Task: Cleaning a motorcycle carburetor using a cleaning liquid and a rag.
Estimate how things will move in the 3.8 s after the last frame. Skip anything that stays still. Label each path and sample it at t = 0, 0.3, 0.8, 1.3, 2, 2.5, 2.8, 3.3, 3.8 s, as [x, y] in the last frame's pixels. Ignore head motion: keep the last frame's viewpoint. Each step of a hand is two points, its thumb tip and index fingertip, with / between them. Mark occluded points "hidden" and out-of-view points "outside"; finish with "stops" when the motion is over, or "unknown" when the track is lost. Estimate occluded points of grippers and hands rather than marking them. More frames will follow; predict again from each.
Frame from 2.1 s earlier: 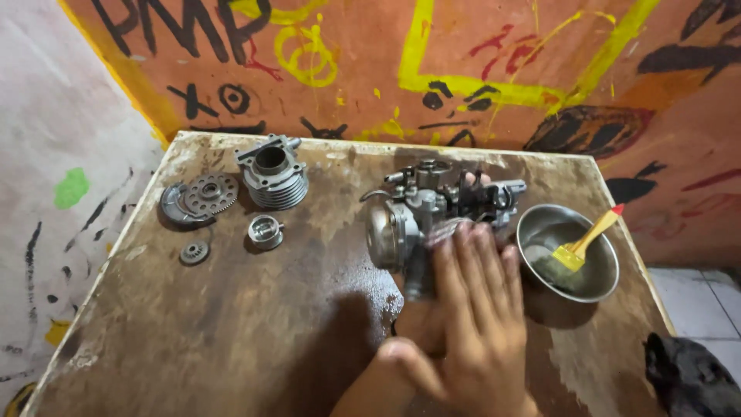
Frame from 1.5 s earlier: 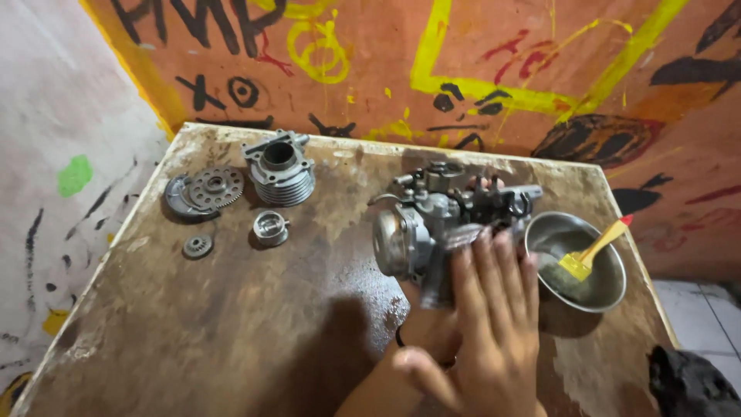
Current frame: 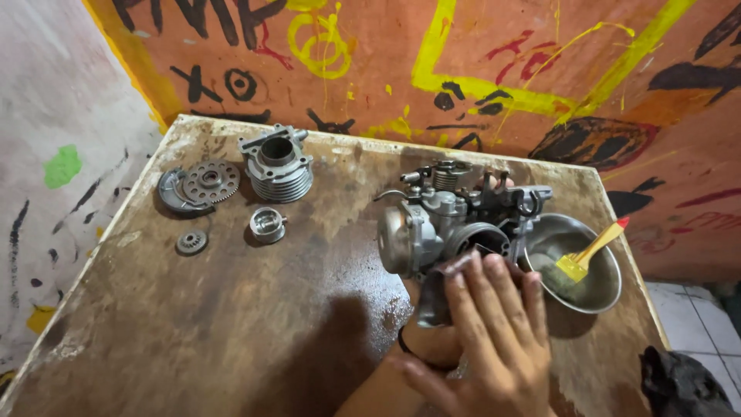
metal carburetor with intake pipe: [456, 224] [471, 224] [469, 224] [471, 222] [474, 236] [469, 232] [480, 239] [458, 225] [466, 225]
folded brown and grey sandpaper: [441, 284] [458, 265] [511, 248] [536, 260] [564, 265] [543, 263] [566, 260] [531, 252] [557, 268]
left hand: [407, 198]/[476, 177] [415, 200]/[486, 183] [435, 204]/[472, 185] [460, 201]/[445, 177] [477, 226]/[431, 194] [474, 218]/[429, 183] [491, 224]/[444, 194] [463, 211]/[423, 180] [451, 209]/[434, 182]
right hand: [409, 344]/[475, 265] [437, 314]/[488, 250] [529, 287]/[533, 236] [552, 294]/[535, 259] [550, 292]/[558, 264] [482, 346]/[567, 255] [489, 337]/[594, 254] [493, 333]/[563, 239] [460, 337]/[591, 261]

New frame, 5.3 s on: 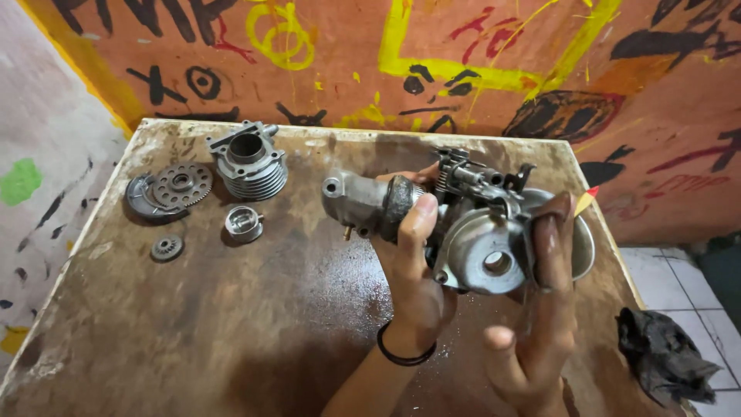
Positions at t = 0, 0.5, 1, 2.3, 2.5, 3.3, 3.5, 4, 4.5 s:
metal carburetor with intake pipe: [445, 217] [460, 229] [459, 250] [463, 230] [461, 230] [451, 223] [453, 225] [458, 231] [437, 234]
folded brown and grey sandpaper: [536, 237] [560, 265] [576, 293] [529, 251] [525, 270] [505, 272] [517, 262] [512, 283] [504, 259]
left hand: [422, 204]/[418, 176] [456, 213]/[433, 179] [479, 248]/[434, 211] [502, 231]/[458, 202] [500, 225]/[452, 199] [492, 225]/[451, 198] [496, 228]/[454, 199] [502, 230]/[458, 204] [480, 227]/[436, 205]
right hand: [494, 330]/[555, 229] [552, 288]/[570, 247] [571, 301]/[583, 285] [536, 281]/[525, 262] [532, 296]/[519, 278] [521, 309]/[499, 279] [524, 283]/[510, 256] [535, 321]/[510, 286] [534, 295]/[509, 262]

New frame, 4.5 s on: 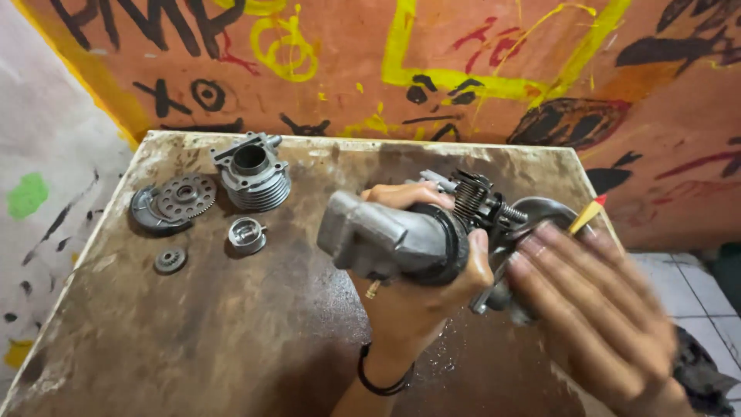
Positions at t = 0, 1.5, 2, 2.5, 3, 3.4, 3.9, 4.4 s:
metal carburetor with intake pipe: [441, 241] [453, 245] [446, 246] [437, 251] [446, 253] [444, 255] [429, 226] [400, 239]
folded brown and grey sandpaper: [511, 266] [503, 327] [482, 354] [470, 377] [484, 377] [489, 342] [433, 279] [401, 275]
left hand: [486, 234]/[440, 211] [532, 265]/[465, 212] [523, 254]/[451, 216] [498, 256]/[444, 225] [511, 260]/[453, 228] [486, 261]/[456, 234] [444, 206]/[432, 206] [406, 210]/[399, 229]
right hand: [541, 304]/[515, 269] [537, 324]/[514, 292] [525, 345]/[496, 320] [514, 344]/[490, 328] [529, 339]/[508, 329] [513, 355]/[487, 303] [458, 288]/[445, 267] [412, 290]/[406, 262]

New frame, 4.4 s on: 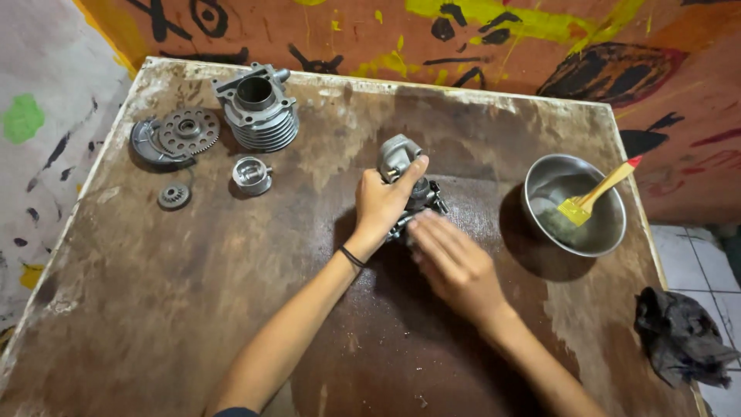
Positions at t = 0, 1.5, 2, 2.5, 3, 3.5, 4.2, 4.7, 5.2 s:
metal carburetor with intake pipe: [412, 191] [418, 216] [392, 215] [389, 216] [383, 219] [396, 224] [389, 227] [387, 230] [385, 236]
folded brown and grey sandpaper: [412, 229] [462, 191] [427, 200] [429, 201] [419, 193] [470, 169] [416, 204] [423, 213] [414, 265]
left hand: [422, 159]/[412, 180] [408, 190]/[398, 175] [392, 174]/[385, 166] [391, 174]/[389, 171] [381, 172]/[383, 169] [381, 179]/[383, 168] [394, 189]/[393, 178] [397, 190]/[395, 185] [397, 187]/[396, 185]
right hand: [423, 245]/[419, 217] [461, 190]/[451, 174] [385, 269]/[421, 204] [384, 264]/[416, 200] [401, 233]/[409, 191] [467, 205]/[467, 180] [435, 225]/[424, 199] [422, 251]/[428, 209] [382, 286]/[428, 236]

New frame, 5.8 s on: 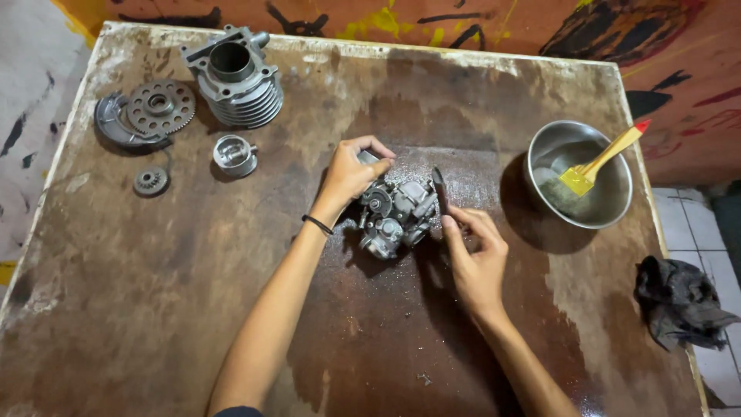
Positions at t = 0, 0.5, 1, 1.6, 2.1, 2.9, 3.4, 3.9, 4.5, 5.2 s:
metal carburetor with intake pipe: [393, 208] [394, 211] [392, 212] [392, 212] [393, 211] [393, 218] [389, 221] [395, 218] [403, 215] [395, 226]
folded brown and grey sandpaper: [440, 195] [463, 176] [445, 200] [441, 189] [458, 188] [470, 180] [409, 183] [408, 188] [411, 177] [391, 202]
right hand: [448, 221]/[450, 206] [449, 207]/[458, 200] [433, 257]/[440, 221] [426, 216]/[432, 219] [450, 218]/[450, 223] [459, 208]/[462, 206] [419, 227]/[411, 201] [417, 219]/[412, 206] [420, 202]/[417, 174] [426, 207]/[395, 192]

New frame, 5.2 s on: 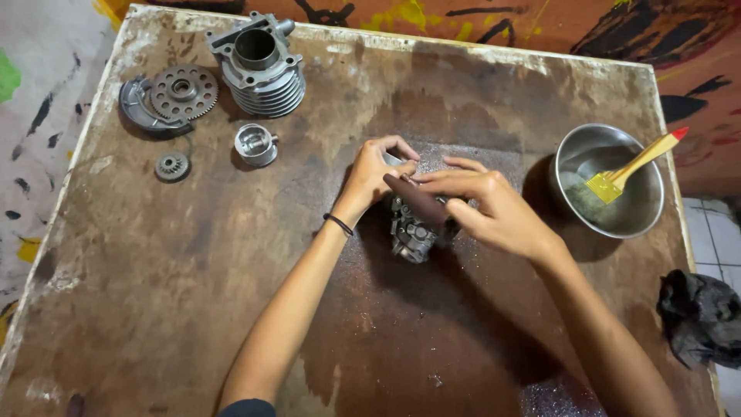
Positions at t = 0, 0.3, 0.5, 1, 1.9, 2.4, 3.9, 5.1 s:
folded brown and grey sandpaper: [416, 199] [398, 198] [419, 182] [446, 191] [447, 193] [463, 167] [439, 150] [442, 153]
right hand: [453, 207]/[421, 190] [410, 226]/[410, 205] [440, 212]/[437, 193] [457, 206]/[458, 182] [464, 201]/[441, 183] [493, 193]/[448, 184] [471, 190]/[442, 184] [465, 190]/[448, 190]

